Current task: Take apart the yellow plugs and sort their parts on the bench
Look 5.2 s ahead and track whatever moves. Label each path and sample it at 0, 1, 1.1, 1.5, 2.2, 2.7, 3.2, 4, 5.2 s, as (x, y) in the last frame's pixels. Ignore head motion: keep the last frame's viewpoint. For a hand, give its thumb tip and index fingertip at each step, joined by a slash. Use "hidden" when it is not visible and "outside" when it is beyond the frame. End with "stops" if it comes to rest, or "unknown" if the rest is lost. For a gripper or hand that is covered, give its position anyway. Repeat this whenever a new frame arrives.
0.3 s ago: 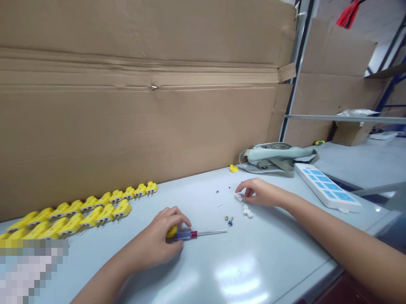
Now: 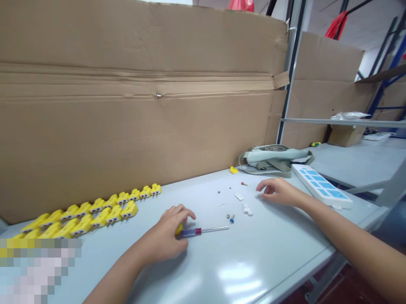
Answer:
screwdriver with purple and red handle: (202, 231) (202, 231) (202, 231) (202, 231) (202, 231) (202, 231) (187, 245) (203, 208) (198, 217)
yellow plug shell half: (179, 229) (170, 218) (174, 217) (195, 206) (243, 179) stops
yellow plug body: (155, 189) (155, 189) (155, 189) (155, 189) (155, 189) (155, 189) (162, 193) (199, 238) (188, 239)
left hand: (178, 242)/(194, 227) (169, 229)/(175, 219) (174, 225)/(180, 217) (187, 212)/(189, 197) (146, 199)/(142, 198) (125, 196)/(126, 189) (162, 205)/(168, 198) (190, 252)/(187, 234) (180, 256)/(182, 232)
right hand: (261, 196)/(258, 195) (186, 243)/(182, 232) (187, 229)/(179, 219) (204, 206)/(204, 202) (241, 181)/(243, 179) (215, 189)/(214, 190) (186, 253)/(182, 264) (190, 203)/(187, 189) (164, 212)/(179, 210)

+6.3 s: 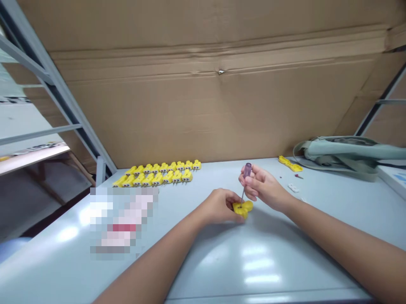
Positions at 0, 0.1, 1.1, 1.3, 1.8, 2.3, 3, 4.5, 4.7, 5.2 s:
screwdriver with purple and red handle: (246, 181) (248, 181) (245, 182) (239, 182) (240, 185) (240, 182) (238, 183) (241, 191) (241, 192) (274, 168)
left hand: (246, 224)/(245, 208) (245, 223)/(245, 208) (242, 221)/(246, 210) (241, 219)/(249, 209) (241, 218)/(248, 208) (242, 220)/(247, 210) (243, 219)/(249, 207) (245, 189)/(242, 194) (247, 191)/(242, 195) (232, 186)/(232, 184)
right hand: (245, 177)/(245, 176) (245, 177)/(247, 178) (243, 179)/(242, 183) (242, 179)/(231, 186) (239, 192)/(244, 194) (238, 190)/(236, 191) (239, 193)/(238, 197) (244, 191)/(242, 193) (247, 191)/(243, 191) (274, 171)/(275, 173)

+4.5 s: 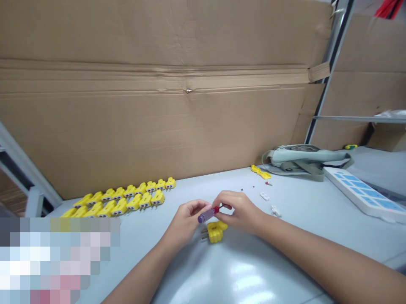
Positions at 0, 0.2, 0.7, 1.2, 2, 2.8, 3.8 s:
screwdriver with purple and red handle: (216, 210) (216, 211) (247, 180) (256, 185) (215, 223) (241, 164) (247, 170)
yellow plug cover: hidden hidden hidden hidden (221, 225) (240, 172) (249, 168)
left hand: (216, 210)/(215, 216) (218, 211)/(215, 216) (205, 207)/(206, 204) (205, 209)/(205, 207) (217, 240)/(208, 235) (211, 241)/(204, 233) (211, 243)/(202, 234)
right hand: (216, 212)/(214, 214) (220, 210)/(215, 212) (247, 183)/(247, 185) (256, 190)/(256, 189) (219, 243)/(217, 230) (239, 172)/(239, 169) (247, 174)/(251, 169)

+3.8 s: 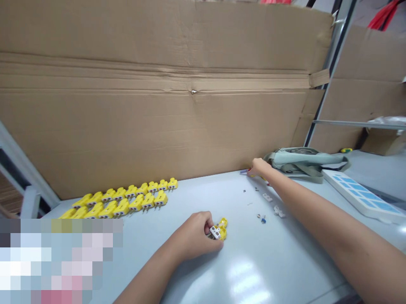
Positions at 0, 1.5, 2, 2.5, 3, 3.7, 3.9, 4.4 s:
screwdriver with purple and red handle: (249, 171) (252, 170) (235, 160) (222, 199) (224, 201) (224, 208) (226, 211) (225, 207)
yellow plug body: (221, 230) (222, 230) (221, 231) (225, 232) (227, 236) stops
left hand: (217, 243)/(208, 234) (217, 244)/(209, 234) (217, 246)/(210, 234) (223, 245)/(222, 233) (224, 248)/(224, 236) stops
right hand: (249, 175)/(253, 170) (252, 173)/(252, 170) (235, 167)/(234, 162) (219, 202)/(212, 188) (220, 203)/(218, 181) (219, 211)/(218, 187) (220, 196)/(225, 196) (224, 187)/(221, 196)

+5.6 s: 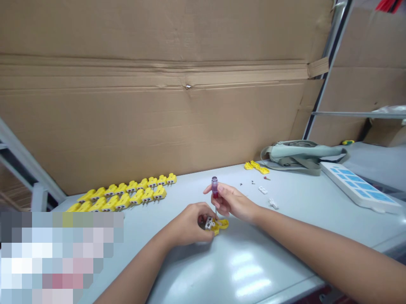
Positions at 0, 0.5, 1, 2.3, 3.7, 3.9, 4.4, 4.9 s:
screwdriver with purple and red handle: (216, 197) (215, 195) (216, 200) (213, 193) (214, 204) (213, 203) (242, 178) (249, 196)
left hand: (211, 235)/(219, 223) (208, 236)/(222, 224) (216, 223)/(220, 222) (213, 225)/(218, 227) (212, 197)/(209, 208) (211, 196)/(210, 206) (207, 191)/(207, 200) (213, 200)/(213, 199)
right hand: (218, 186)/(205, 195) (215, 198)/(209, 201) (213, 210)/(217, 210) (214, 207)/(211, 210) (219, 202)/(210, 198) (219, 200)/(216, 203) (238, 183)/(239, 184) (252, 201)/(250, 200)

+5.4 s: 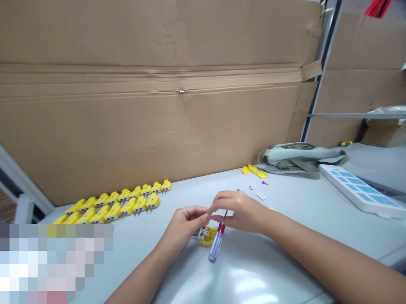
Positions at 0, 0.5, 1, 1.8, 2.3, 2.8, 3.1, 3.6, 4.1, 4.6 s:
screwdriver with purple and red handle: (221, 229) (238, 192) (253, 184) (204, 230) (201, 229) stops
yellow plug body: (208, 237) (208, 237) (210, 236) (168, 201) (193, 220) (207, 215) (205, 214) (201, 220) (196, 213) (200, 211)
white plug insert with pins: (202, 233) (202, 233) (203, 232) (178, 201) (201, 211) (211, 216) (209, 214) (209, 218) (215, 198) (226, 208)
left hand: (214, 216)/(213, 216) (204, 223)/(209, 207) (194, 242)/(209, 219) (180, 196)/(168, 198) (202, 203)/(198, 209) (209, 209)/(208, 226) (207, 204)/(204, 223) (202, 202)/(202, 222) (197, 199)/(194, 213) (202, 207)/(198, 213)
right hand: (215, 218)/(208, 219) (239, 189)/(232, 190) (257, 187)/(253, 187) (210, 230)/(207, 234) (208, 216)/(210, 199) (208, 226)/(223, 229) (204, 222)/(217, 225) (205, 226)/(213, 223) (212, 203)/(214, 206) (220, 215)/(215, 208)

